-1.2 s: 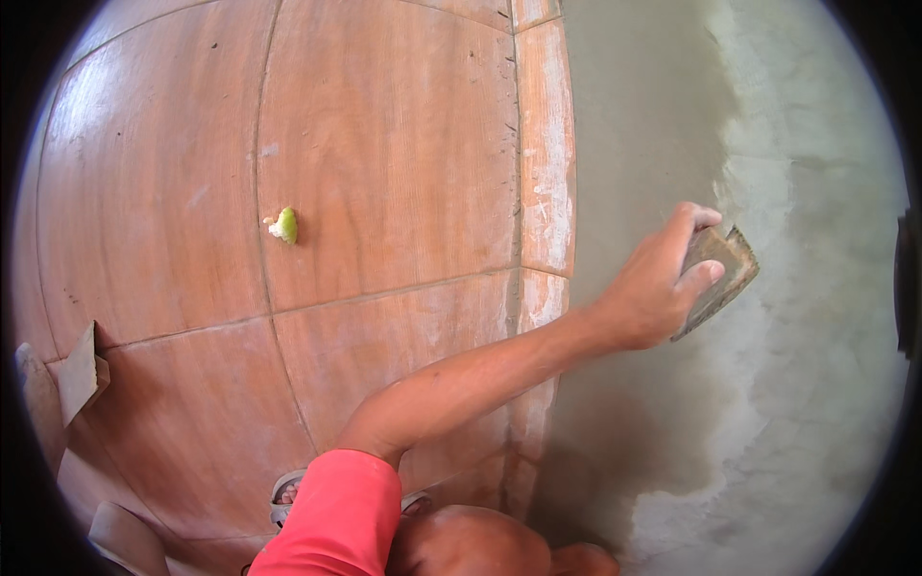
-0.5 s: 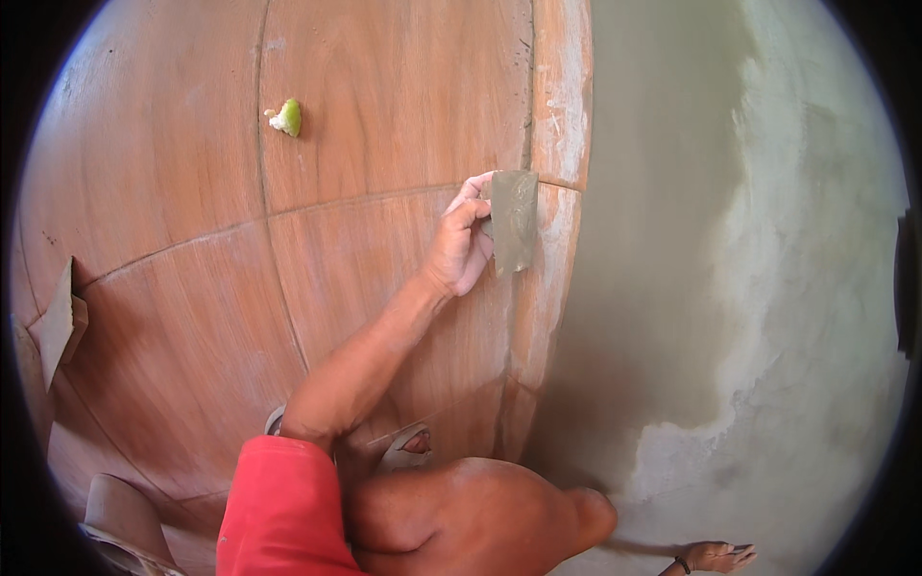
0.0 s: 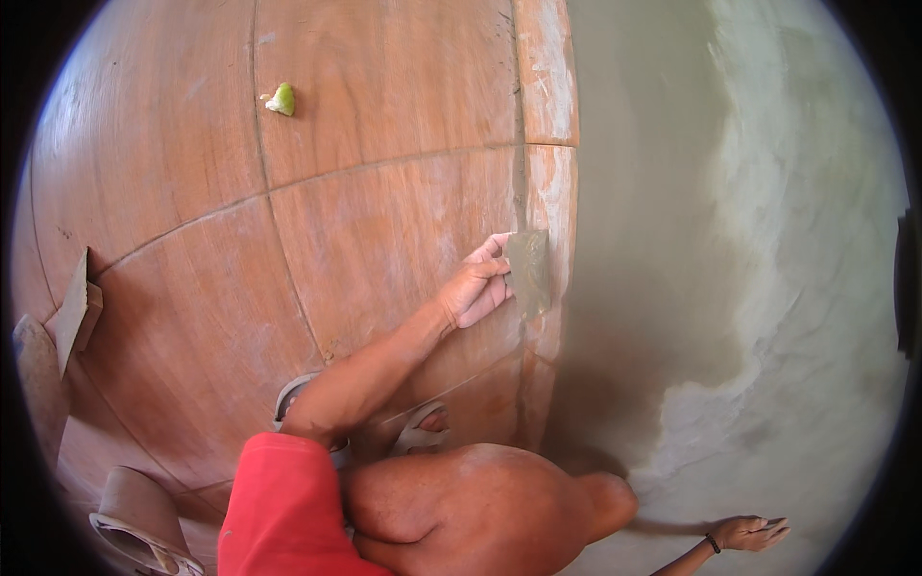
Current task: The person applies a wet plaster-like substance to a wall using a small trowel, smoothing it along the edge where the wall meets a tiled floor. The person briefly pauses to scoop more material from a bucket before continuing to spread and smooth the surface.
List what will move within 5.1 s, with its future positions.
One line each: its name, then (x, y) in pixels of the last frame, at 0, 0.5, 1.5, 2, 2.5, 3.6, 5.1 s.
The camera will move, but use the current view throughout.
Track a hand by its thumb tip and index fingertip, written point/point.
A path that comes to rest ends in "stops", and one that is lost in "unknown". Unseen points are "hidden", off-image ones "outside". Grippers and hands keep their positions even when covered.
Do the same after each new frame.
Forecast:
small wooden-handled trowel: (526, 269) (550, 277) (662, 372) (565, 262) (622, 312) (543, 288) (600, 348)
left hand: (512, 261)/(522, 235) (551, 278)/(547, 252) (642, 372)/(646, 331) (568, 262)/(556, 233) (614, 321)/(608, 277) (543, 288)/(537, 264) (594, 366)/(596, 330)

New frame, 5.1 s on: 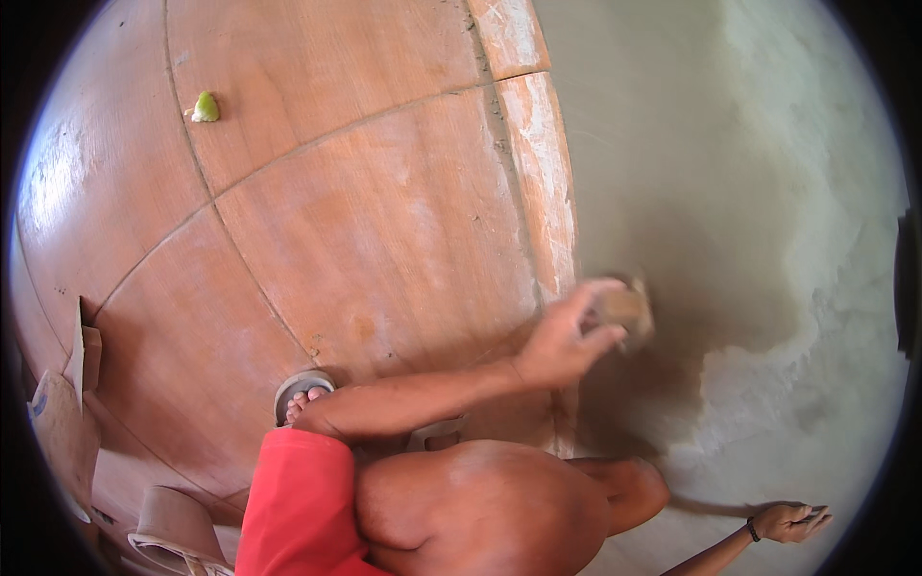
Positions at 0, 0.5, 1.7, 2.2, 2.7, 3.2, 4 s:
small wooden-handled trowel: (622, 310) (579, 270) (601, 278) (664, 275) (571, 177) (557, 165) (550, 273)
left hand: (616, 332)/(616, 287) (586, 278)/(575, 248) (602, 297)/(595, 256) (654, 294)/(647, 248) (573, 181)/(558, 154) (569, 171)/(553, 142) (552, 276)/(561, 248)

